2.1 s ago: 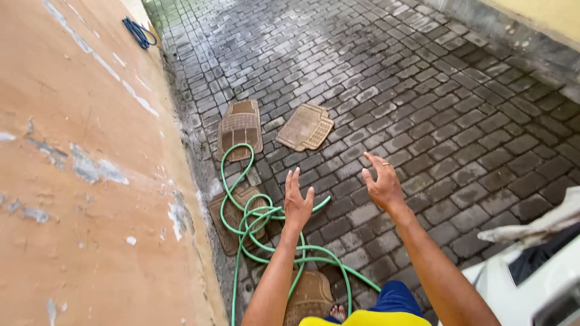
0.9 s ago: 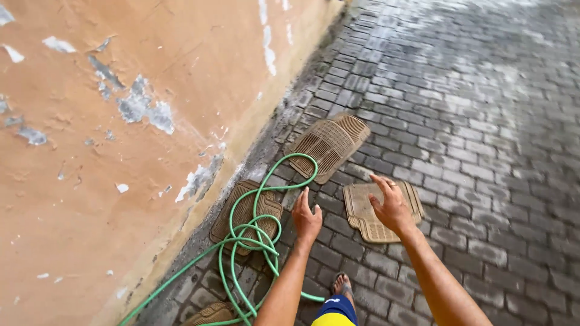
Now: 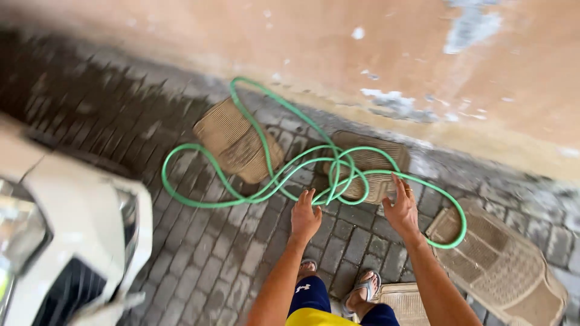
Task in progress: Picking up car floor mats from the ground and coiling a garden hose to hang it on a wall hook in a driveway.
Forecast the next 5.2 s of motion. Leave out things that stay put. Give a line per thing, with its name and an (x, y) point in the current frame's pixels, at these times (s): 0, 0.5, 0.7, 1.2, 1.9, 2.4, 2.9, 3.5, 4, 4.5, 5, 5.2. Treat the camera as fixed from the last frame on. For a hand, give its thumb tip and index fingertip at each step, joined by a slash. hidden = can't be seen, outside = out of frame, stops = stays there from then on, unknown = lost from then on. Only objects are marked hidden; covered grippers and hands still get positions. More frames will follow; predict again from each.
green garden hose: (313, 165) (313, 165) (313, 165) (313, 165) (307, 175) (303, 193) (298, 198) (290, 212) (288, 220) (274, 230) (275, 236) (279, 231)
left hand: (318, 208)/(314, 189) (294, 250)/(285, 235) (294, 249)/(284, 237) (298, 232)/(295, 227) (284, 221)/(281, 216) (285, 215)/(281, 203) (275, 221)/(271, 218) (224, 252)/(228, 255) (227, 271)/(234, 273) (218, 299)/(212, 303) (201, 301)/(210, 301) (200, 278)/(209, 279)
right hand: (385, 197)/(392, 172) (331, 216)/(327, 194) (321, 219)/(316, 201) (315, 211)/(312, 204) (322, 191)/(317, 188) (286, 211)/(281, 201) (291, 196)/(287, 192) (272, 215)/(265, 207) (265, 207)/(263, 200) (234, 257)/(228, 257) (248, 246)/(248, 243) (251, 234)/(250, 232)

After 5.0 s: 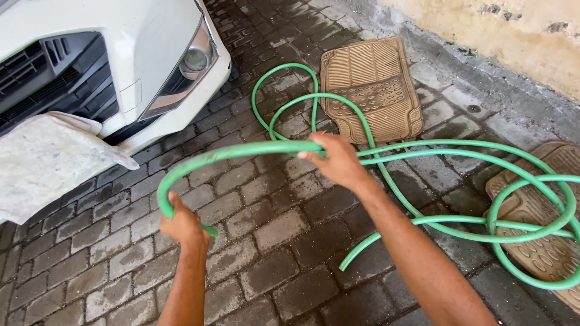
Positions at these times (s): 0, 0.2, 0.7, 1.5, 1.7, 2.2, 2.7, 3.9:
green garden hose: (373, 158) (388, 154) (386, 153) (377, 156) (378, 157) (371, 157) (370, 155) (410, 140)
left hand: (170, 196)/(182, 207) (195, 156)/(204, 171) (233, 132)/(251, 142) (251, 85)/(280, 102) (258, 79)/(291, 95) (293, 88)/(318, 108) (285, 119)/(291, 134) (381, 161)/(378, 164)
right hand: (299, 159)/(304, 156) (322, 136)/(323, 131) (339, 151)/(333, 149) (323, 255)/(319, 242) (336, 243)/(325, 236) (332, 197)/(322, 190) (338, 202)/(328, 192) (374, 161)/(403, 145)

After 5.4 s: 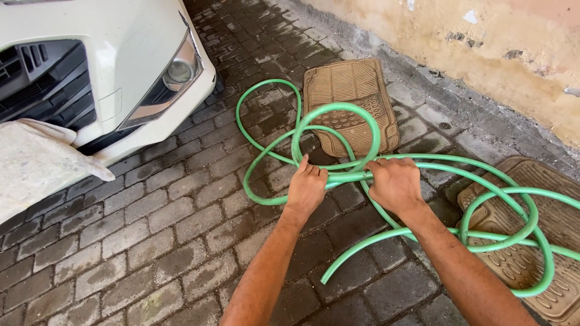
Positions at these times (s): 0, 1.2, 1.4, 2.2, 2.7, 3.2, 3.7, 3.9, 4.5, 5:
green garden hose: (353, 175) (346, 132) (344, 147) (367, 118) (356, 123) (354, 122) (355, 125) (355, 125) (350, 130) (347, 133)
left hand: (323, 183)/(321, 175) (311, 144)/(309, 143) (319, 155)/(310, 144) (320, 148)/(316, 141) (309, 143)/(313, 149) (306, 138)/(312, 142) (312, 142)/(313, 144) (310, 143)/(310, 143) (306, 148)/(305, 148) (306, 149)/(305, 153)
right hand: (382, 177)/(368, 168) (373, 153)/(370, 145) (365, 158)/(364, 133) (414, 129)/(412, 124) (393, 153)/(389, 150) (389, 149)/(391, 146) (384, 150)/(386, 148) (382, 150)/(385, 147) (380, 155)/(380, 151) (378, 156)/(378, 154)

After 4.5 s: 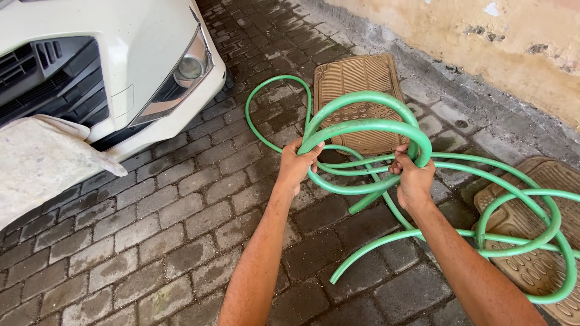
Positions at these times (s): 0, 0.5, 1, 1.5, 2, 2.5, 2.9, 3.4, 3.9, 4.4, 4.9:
green garden hose: (367, 126) (364, 128) (378, 132) (428, 136) outside hidden hidden hidden hidden hidden hidden
left hand: (321, 143)/(320, 143) (321, 144)/(320, 148) (330, 143)/(327, 148) (361, 129)/(357, 131) outside unknown
right hand: (397, 151)/(397, 147) (394, 153)/(395, 150) (405, 152)/(404, 149) (472, 152)/(468, 151) outside unknown

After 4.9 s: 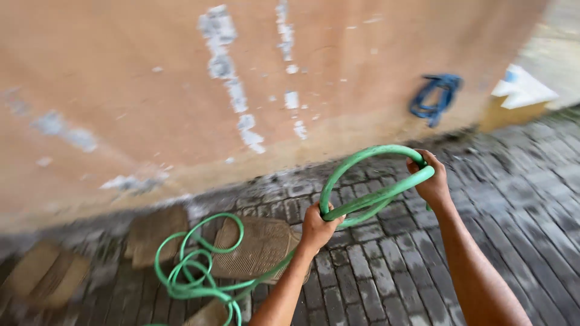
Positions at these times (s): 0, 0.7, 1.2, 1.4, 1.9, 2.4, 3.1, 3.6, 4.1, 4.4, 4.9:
green garden hose: (364, 202) outside outside outside hidden hidden hidden hidden hidden hidden hidden
left hand: (342, 218)/(334, 218) outside outside outside outside unknown
right hand: (409, 162)/(409, 154) (183, 246)/(174, 243) outside outside unknown

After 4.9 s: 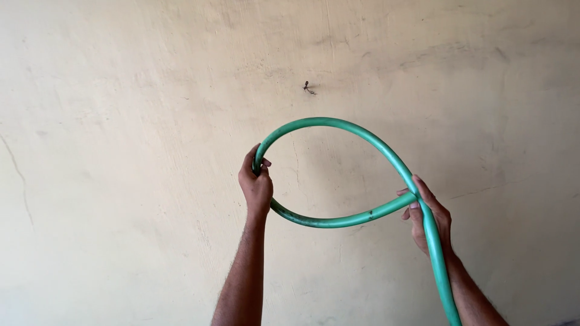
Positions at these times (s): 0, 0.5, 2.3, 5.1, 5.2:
green garden hose: (385, 149) (350, 97) (322, 94) (374, 248) (378, 259)
left hand: (263, 167)/(260, 145) (271, 133)/(270, 113) (284, 159)/(283, 156) (331, 178)/(332, 182) (332, 178)/(332, 182)
right hand: (414, 202)/(416, 176) (381, 151)/(375, 142) unknown

